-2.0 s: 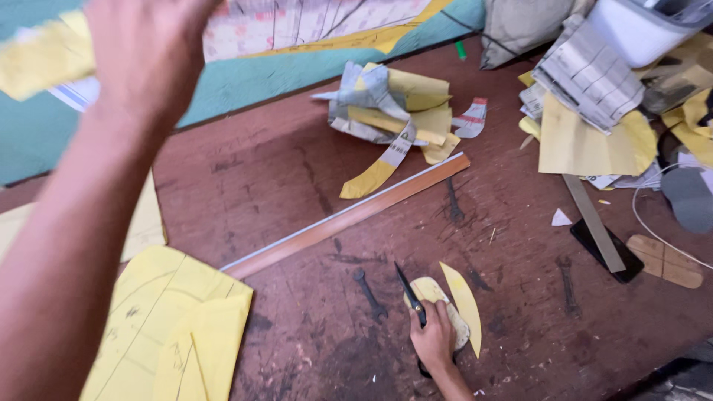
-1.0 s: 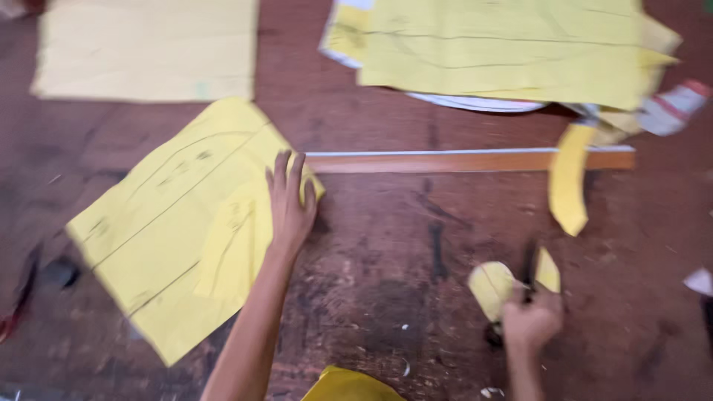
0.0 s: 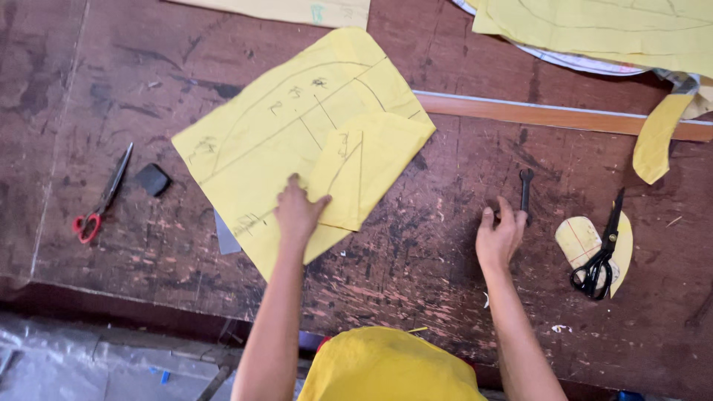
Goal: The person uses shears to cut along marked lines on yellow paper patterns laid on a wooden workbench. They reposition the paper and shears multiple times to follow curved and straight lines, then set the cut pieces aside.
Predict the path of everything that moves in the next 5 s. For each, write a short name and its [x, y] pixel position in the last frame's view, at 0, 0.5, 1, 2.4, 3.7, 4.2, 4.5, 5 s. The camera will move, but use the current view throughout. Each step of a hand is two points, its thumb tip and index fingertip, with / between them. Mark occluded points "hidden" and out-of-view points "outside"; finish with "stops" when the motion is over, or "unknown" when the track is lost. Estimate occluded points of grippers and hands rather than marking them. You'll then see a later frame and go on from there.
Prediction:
black tailor's shears: [606, 251] [606, 251] [606, 251] [606, 251] [606, 251] [606, 251] [594, 245] [579, 229]
large yellow marked paper pattern: [303, 145] [296, 164] [341, 177] [336, 186] [343, 201] [344, 184] stops
left hand: [321, 197]/[292, 177] [363, 253]/[365, 240] [342, 222]/[345, 189] [363, 219]/[355, 188] [418, 201]/[416, 167] [413, 180]/[407, 149] [410, 176]/[404, 145] [399, 185]/[397, 158]
right hand: [483, 207]/[495, 195] [474, 196]/[467, 189] [455, 253]/[462, 243] [435, 241]/[444, 231] [481, 254]/[498, 238] [579, 300]/[610, 299] [564, 284]/[585, 286] [574, 291]/[556, 286]

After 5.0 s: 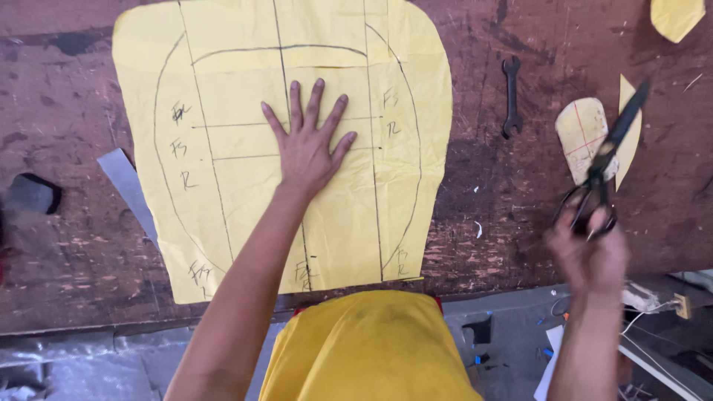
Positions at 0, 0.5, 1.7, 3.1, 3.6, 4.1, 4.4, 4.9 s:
black tailor's shears: [602, 165] [374, 261] [495, 222] [521, 198] [516, 187] [529, 184] [512, 192] [363, 258]
large yellow marked paper pattern: [287, 145] [287, 145] [287, 145] [306, 174] [297, 173] [295, 172] [252, 175] [252, 175]
left hand: [354, 135]/[343, 98] [350, 146]/[344, 111] [356, 152]/[345, 113] [162, 223]/[146, 205] [166, 230]/[150, 213] [150, 216]/[135, 199] [239, 210]/[227, 187] [324, 148]/[327, 118]
right hand: [594, 219]/[572, 213] [385, 307]/[375, 293] [477, 260]/[481, 248] [513, 226]/[531, 219] [504, 213]/[529, 203] [515, 213]/[540, 204] [505, 205]/[520, 204] [387, 285]/[380, 275]

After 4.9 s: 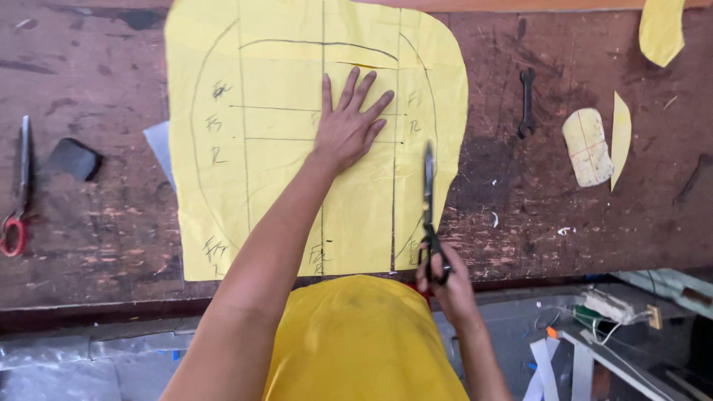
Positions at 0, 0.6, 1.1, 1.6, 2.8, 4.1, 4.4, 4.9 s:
black tailor's shears: [429, 221] [403, 235] [394, 221] [393, 220] [394, 208] [397, 164] [396, 154] [398, 142]
right hand: [437, 253]/[423, 247] [407, 274]/[402, 264] [392, 259]/[390, 247] [391, 258]/[388, 245] [390, 247]/[387, 235] [394, 207]/[390, 198] [393, 196]/[388, 188] [394, 181]/[389, 175]

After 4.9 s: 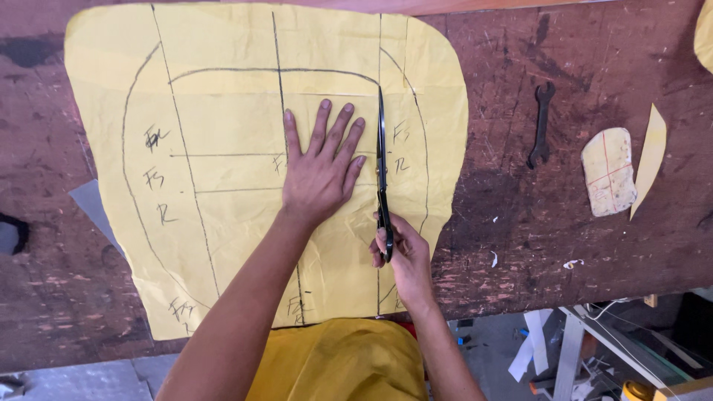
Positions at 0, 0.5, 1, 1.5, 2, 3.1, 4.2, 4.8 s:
black tailor's shears: [382, 178] [381, 166] [380, 153] [378, 138] [377, 114] [479, 232] [411, 333] [416, 326]
large yellow marked paper pattern: [274, 169] [274, 169] [274, 169] [274, 169] [274, 169] [232, 188] [332, 248] [332, 248]
narrow curved yellow pattern piece: hidden hidden hidden hidden hidden [396, 152] [422, 160] [414, 164]
left hand: [362, 158]/[359, 119] [363, 157]/[358, 118] [361, 155]/[358, 115] [361, 156]/[357, 115] [360, 154]/[356, 115] [391, 229]/[403, 185] [434, 236]/[440, 183] [434, 233]/[441, 191]
right hand: [379, 229]/[375, 214] [379, 219]/[374, 205] [377, 204]/[373, 190] [375, 187]/[368, 176] [375, 166]/[368, 155] [463, 273]/[455, 258] [407, 379]/[399, 357] [424, 376]/[398, 352]

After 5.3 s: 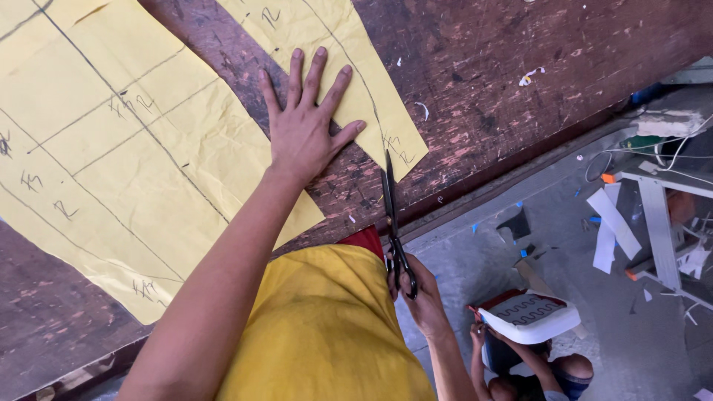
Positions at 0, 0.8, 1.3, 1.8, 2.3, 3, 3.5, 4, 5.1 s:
black tailor's shears: [393, 226] [395, 220] [398, 214] [399, 207] [399, 197] [404, 181] [407, 164] [405, 150] [393, 108]
left hand: [365, 124]/[347, 68] [365, 123]/[347, 68] [363, 125]/[345, 69] [361, 125]/[343, 69] [361, 126]/[339, 68] [365, 131]/[324, 65] stops
right hand: [405, 276]/[387, 257] [400, 270]/[390, 254] [403, 261]/[395, 246] [406, 252]/[397, 238] [409, 241]/[401, 229] [418, 227]/[410, 213] [424, 211]/[417, 195] [427, 197]/[418, 182] [421, 157]/[412, 145]

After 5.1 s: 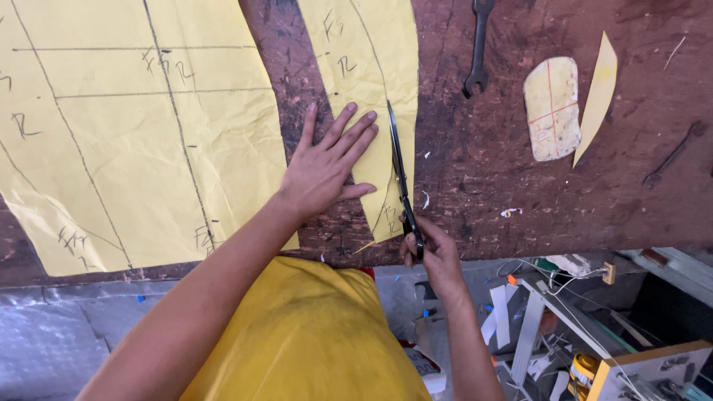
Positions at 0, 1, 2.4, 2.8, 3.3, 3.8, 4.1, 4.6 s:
black tailor's shears: [402, 187] [403, 159] [406, 110] [405, 94] [407, 80] [407, 63] [404, 49] [406, 45]
left hand: [375, 194]/[373, 128] [378, 189]/[374, 128] [360, 110]/[337, 29] [362, 110]/[340, 29] stops
right hand: [406, 239]/[401, 223] [413, 210]/[408, 195] [419, 165]/[414, 151] [420, 150]/[415, 135] [431, 131]/[426, 113] [438, 115]/[433, 95] [442, 104]/[434, 82] [443, 89]/[436, 72]

